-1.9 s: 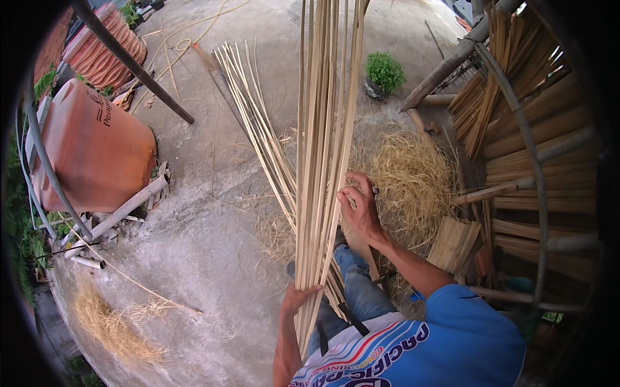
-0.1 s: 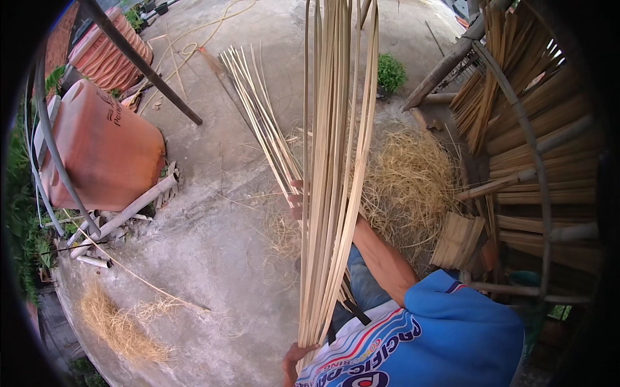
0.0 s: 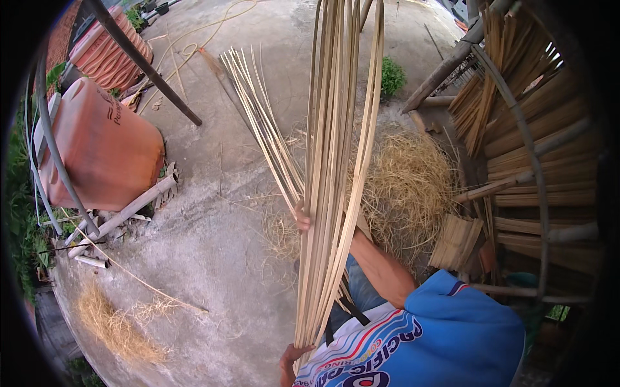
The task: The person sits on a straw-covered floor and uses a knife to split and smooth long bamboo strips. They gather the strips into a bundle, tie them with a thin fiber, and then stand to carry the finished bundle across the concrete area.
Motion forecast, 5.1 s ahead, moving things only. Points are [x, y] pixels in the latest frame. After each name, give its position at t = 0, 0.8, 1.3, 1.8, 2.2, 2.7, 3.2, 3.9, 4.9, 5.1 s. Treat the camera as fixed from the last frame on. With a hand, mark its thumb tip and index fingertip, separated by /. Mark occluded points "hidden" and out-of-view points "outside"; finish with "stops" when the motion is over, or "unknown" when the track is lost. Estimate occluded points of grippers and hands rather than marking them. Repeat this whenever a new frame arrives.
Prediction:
tied bundle of long bamboo strips: [329, 189] [311, 151] [299, 87] [247, 76] [196, 67] [222, 17] outside outside outside outside
left hand: [313, 348]/[309, 344] [309, 272]/[304, 273] [304, 231]/[298, 235] [257, 181]/[246, 188] [218, 133]/[213, 145] [236, 46]/[230, 55] [242, 22]/[235, 30] outside outside outside
right hand: [324, 197]/[302, 211] [337, 76]/[313, 85] [301, 32]/[310, 42] [314, 67]/[316, 77] [339, 158]/[346, 169] [327, 33]/[325, 40] [328, 37]/[329, 40] [312, 7]/[311, 11] outside outside

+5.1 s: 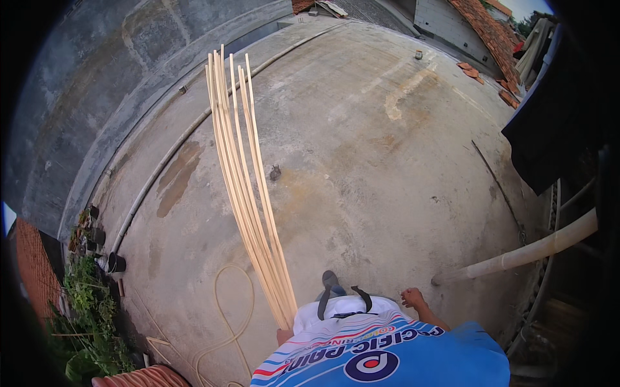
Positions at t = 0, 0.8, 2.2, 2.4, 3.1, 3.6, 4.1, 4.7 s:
tied bundle of long bamboo strips: [248, 208] [301, 107] [382, 88] [370, 88] [373, 82] [379, 77] [381, 73] [382, 73]
left hand: [296, 321]/[282, 331] [312, 155]/[301, 170] [365, 117]/[361, 123] [355, 113]/[353, 120] [351, 114]/[349, 121] [353, 117]/[351, 124] [354, 117]/[351, 124] [353, 122]/[349, 129]
right hand: [403, 293]/[401, 296] [289, 200]/[285, 197] [375, 123]/[373, 128] [397, 83]/[397, 84] [374, 77]/[377, 76] [410, 56]/[412, 57] [400, 43]/[403, 42] [411, 32]/[412, 34]

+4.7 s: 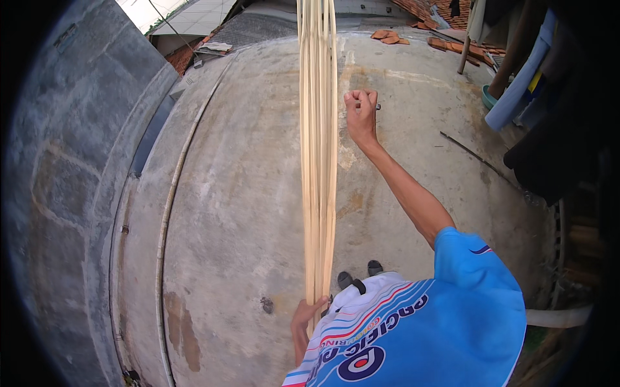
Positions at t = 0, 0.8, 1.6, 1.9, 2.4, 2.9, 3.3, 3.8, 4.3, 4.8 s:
tied bundle of long bamboo strips: [319, 174] [319, 164] [321, 174] [328, 171] [325, 175] [332, 183] [332, 180] [329, 180] [330, 194] [317, 190]
right hand: [341, 99]/[343, 100] [324, 102]/[327, 98] [327, 101]/[328, 96] [325, 99]/[326, 96] [322, 92]/[320, 88] [313, 115]/[315, 111] [334, 121]/[334, 118] [331, 133]/[334, 131] [328, 152]/[334, 152] [325, 167]/[325, 159]

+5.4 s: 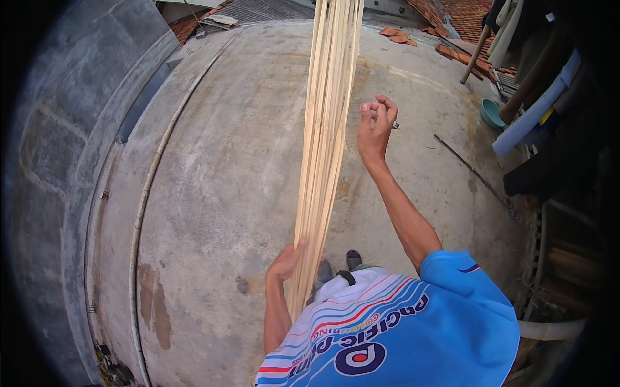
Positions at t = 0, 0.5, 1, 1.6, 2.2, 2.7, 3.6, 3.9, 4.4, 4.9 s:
tied bundle of long bamboo strips: [322, 164] [326, 170] [326, 173] [331, 167] [331, 159] [335, 135] [327, 150] [328, 157] [325, 147] [325, 151]
left hand: [304, 237]/[318, 245] [309, 235]/[322, 240] [311, 235]/[325, 240] [312, 235]/[323, 235] [311, 235]/[323, 237] [308, 234]/[324, 238] [318, 247]/[321, 243] [311, 266]/[309, 266] [311, 265]/[308, 266] [317, 235]/[315, 231]
right hand: [360, 105]/[360, 108] [343, 162]/[343, 159] [329, 167]/[335, 165] [347, 159]/[350, 161] [349, 146]/[352, 148] [356, 137]/[355, 133] [320, 186]/[313, 194] [326, 184]/[315, 196] [314, 190]/[313, 190] [319, 192]/[313, 191]

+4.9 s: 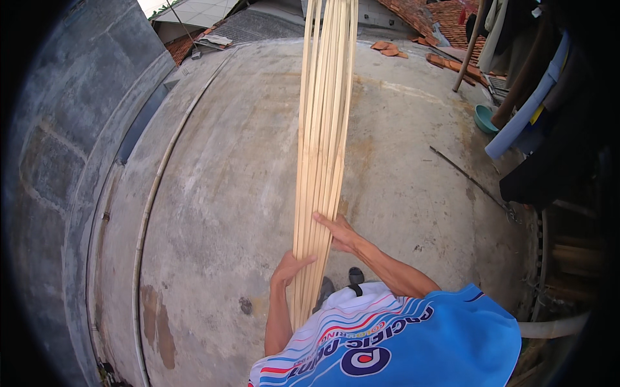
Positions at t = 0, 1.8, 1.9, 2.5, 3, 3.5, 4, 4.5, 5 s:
tied bundle of long bamboo strips: [321, 174] [329, 192] [326, 195] [328, 187] [333, 172] stops
right hand: [316, 215]/[311, 214] [315, 220]/[313, 219] [314, 220]/[312, 219] [315, 215]/[311, 216] [331, 195]/[334, 191] [322, 125]/[323, 111] [328, 99]/[333, 98] [323, 125]/[325, 112] [327, 103]/[331, 102]

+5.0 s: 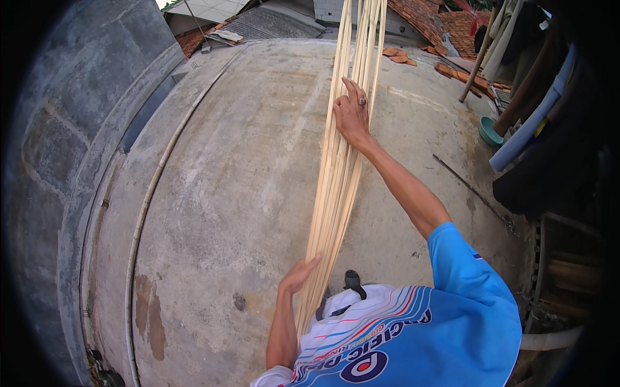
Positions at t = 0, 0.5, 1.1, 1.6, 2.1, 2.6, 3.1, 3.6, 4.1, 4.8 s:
tied bundle of long bamboo strips: [339, 174] [341, 181] [334, 176] [318, 220] [307, 269] [317, 262] [318, 295] [329, 264] [327, 238] [320, 270]
left hand: [319, 255]/[324, 260] [321, 257]/[325, 262] [330, 249]/[326, 250] [253, 222]/[265, 217] [289, 375]/[310, 372] [291, 342]/[295, 331] outside/[272, 372] outside/[240, 386] [278, 302]/[277, 296] [304, 318]/[312, 313]
right hand: [335, 104]/[340, 103] [334, 108]/[340, 107] [337, 249]/[337, 250] [296, 264]/[300, 263] [301, 242]/[304, 241] [322, 186]/[323, 186] [350, 187]/[346, 193] [353, 195]/[348, 201] [338, 220]/[324, 233] [311, 269]/[311, 275]

